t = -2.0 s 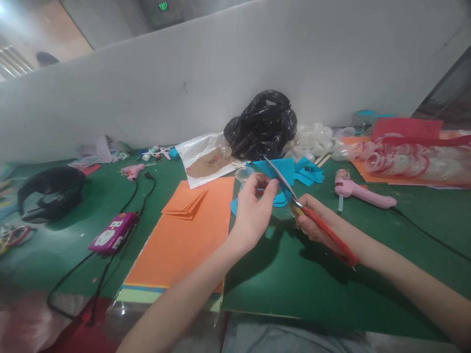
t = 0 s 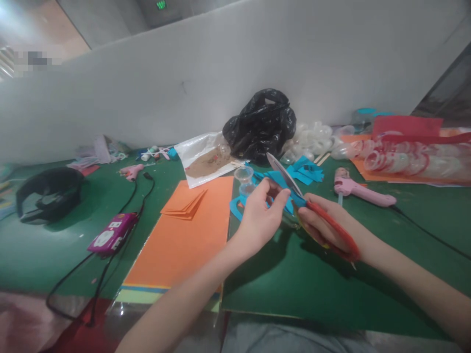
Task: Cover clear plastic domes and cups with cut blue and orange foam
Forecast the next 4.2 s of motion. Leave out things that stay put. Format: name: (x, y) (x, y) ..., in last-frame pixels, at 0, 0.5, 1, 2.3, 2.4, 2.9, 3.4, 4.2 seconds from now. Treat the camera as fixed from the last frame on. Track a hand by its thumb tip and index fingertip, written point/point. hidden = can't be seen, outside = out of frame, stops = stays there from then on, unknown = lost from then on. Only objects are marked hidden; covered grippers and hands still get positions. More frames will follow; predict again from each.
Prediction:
red and yellow handled scissors: (302, 201) (314, 191) (324, 182) (294, 197) (299, 195) (298, 194) (293, 199) (300, 224)
blue foam circle: (280, 188) (285, 200) (283, 200) (275, 196) (280, 199) (285, 201) (283, 201) (288, 200)
left hand: (286, 189)/(283, 198) (291, 193)/(286, 183) (286, 209)/(286, 190) (265, 184)/(274, 184) (268, 186)/(278, 187) (279, 193)/(290, 195) (278, 191)/(287, 193) (285, 191)/(279, 183)

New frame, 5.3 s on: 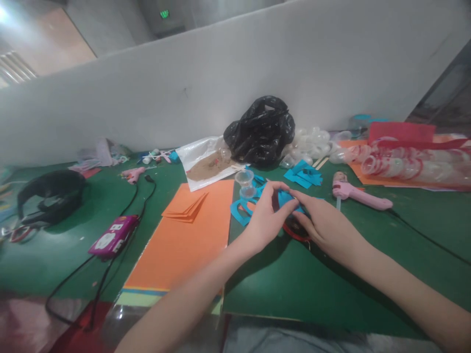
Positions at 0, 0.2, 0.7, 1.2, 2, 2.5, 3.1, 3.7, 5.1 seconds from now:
red and yellow handled scissors: (296, 227) (296, 227) (296, 227) (296, 227) (292, 205) (303, 196) (289, 190) stops
blue foam circle: (288, 201) (290, 202) (301, 198) (297, 206) (279, 188) (285, 193) (287, 215) (276, 224) (277, 227)
small clear plastic cup: (245, 181) (245, 181) (245, 181) (245, 181) (245, 181) (245, 181) (245, 181) (243, 176) (244, 170)
left hand: (295, 200)/(289, 191) (295, 201)/(289, 190) (297, 205)/(291, 190) (293, 203)/(285, 186) (275, 191)/(271, 177) (276, 193)/(272, 181) (280, 197)/(282, 183) (247, 181)/(237, 168) (254, 174)/(244, 161)
right hand: (294, 210)/(283, 194) (299, 205)/(287, 191) (305, 195)/(300, 189) (299, 198)/(296, 193) (295, 240)/(285, 228) (295, 210)/(287, 211) (293, 212)/(286, 202) (286, 225)/(278, 207) (350, 196)/(355, 195)

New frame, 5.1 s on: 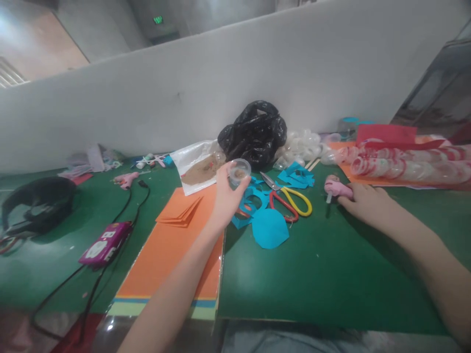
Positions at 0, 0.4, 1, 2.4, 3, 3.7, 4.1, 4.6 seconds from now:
small clear plastic cup: (238, 174) (248, 175) (272, 188) (278, 191) stops
pink hot glue gun: (339, 188) (341, 184) (348, 174) (330, 183) stops
left hand: (248, 178)/(238, 165) (258, 183)/(250, 174) (278, 198)/(273, 192) (282, 203)/(277, 196) stops

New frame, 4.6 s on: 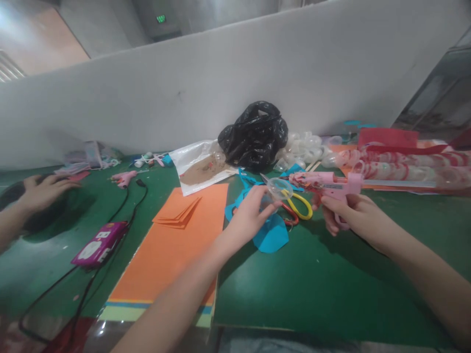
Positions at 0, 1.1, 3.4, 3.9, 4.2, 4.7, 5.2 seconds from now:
small clear plastic cup: (277, 192) (278, 193) (265, 185) stops
left hand: (280, 203)/(277, 195) (280, 203)/(276, 196) (265, 194)/(263, 188) stops

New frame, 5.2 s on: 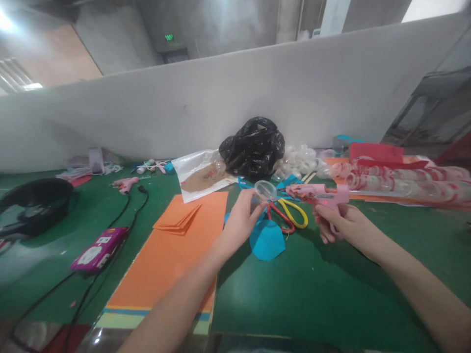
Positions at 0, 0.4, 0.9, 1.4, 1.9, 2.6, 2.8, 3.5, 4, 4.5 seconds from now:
small clear plastic cup: (263, 194) (265, 194) (260, 192) (263, 192) (264, 193) (264, 193) (264, 193) (265, 194) (274, 201) (275, 203)
left hand: (263, 203)/(262, 198) (263, 202)/(262, 197) (259, 200)/(257, 195) (263, 202)/(261, 200) (263, 203)/(261, 200) (263, 203)/(262, 200) (263, 203)/(262, 201) (264, 204)/(262, 201) (275, 212)/(274, 204) (275, 213)/(275, 206)
right hand: (311, 203)/(324, 230) (311, 204)/(324, 228) (310, 204)/(330, 230) (308, 210)/(317, 232) (308, 212)/(314, 231) (307, 212)/(319, 235) (307, 212)/(321, 236) (315, 204)/(312, 217) (309, 210)/(329, 239) (306, 211)/(327, 238)

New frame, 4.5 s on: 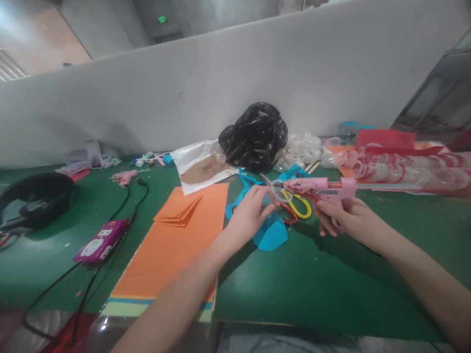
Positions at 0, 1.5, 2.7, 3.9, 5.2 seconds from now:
blue foam circle: (269, 231) (269, 231) (269, 231) (269, 228) (281, 210)
small clear plastic cup: (277, 194) (277, 194) (253, 177) (255, 180) (263, 226)
left hand: (277, 204)/(276, 197) (275, 205)/(276, 197) (256, 186)/(253, 184) (259, 187)/(255, 185) (274, 236)/(273, 223)
right hand: (311, 201)/(331, 228) (313, 200)/(329, 226) (334, 197)/(340, 195) (278, 220)/(278, 221) (289, 198)/(290, 203)

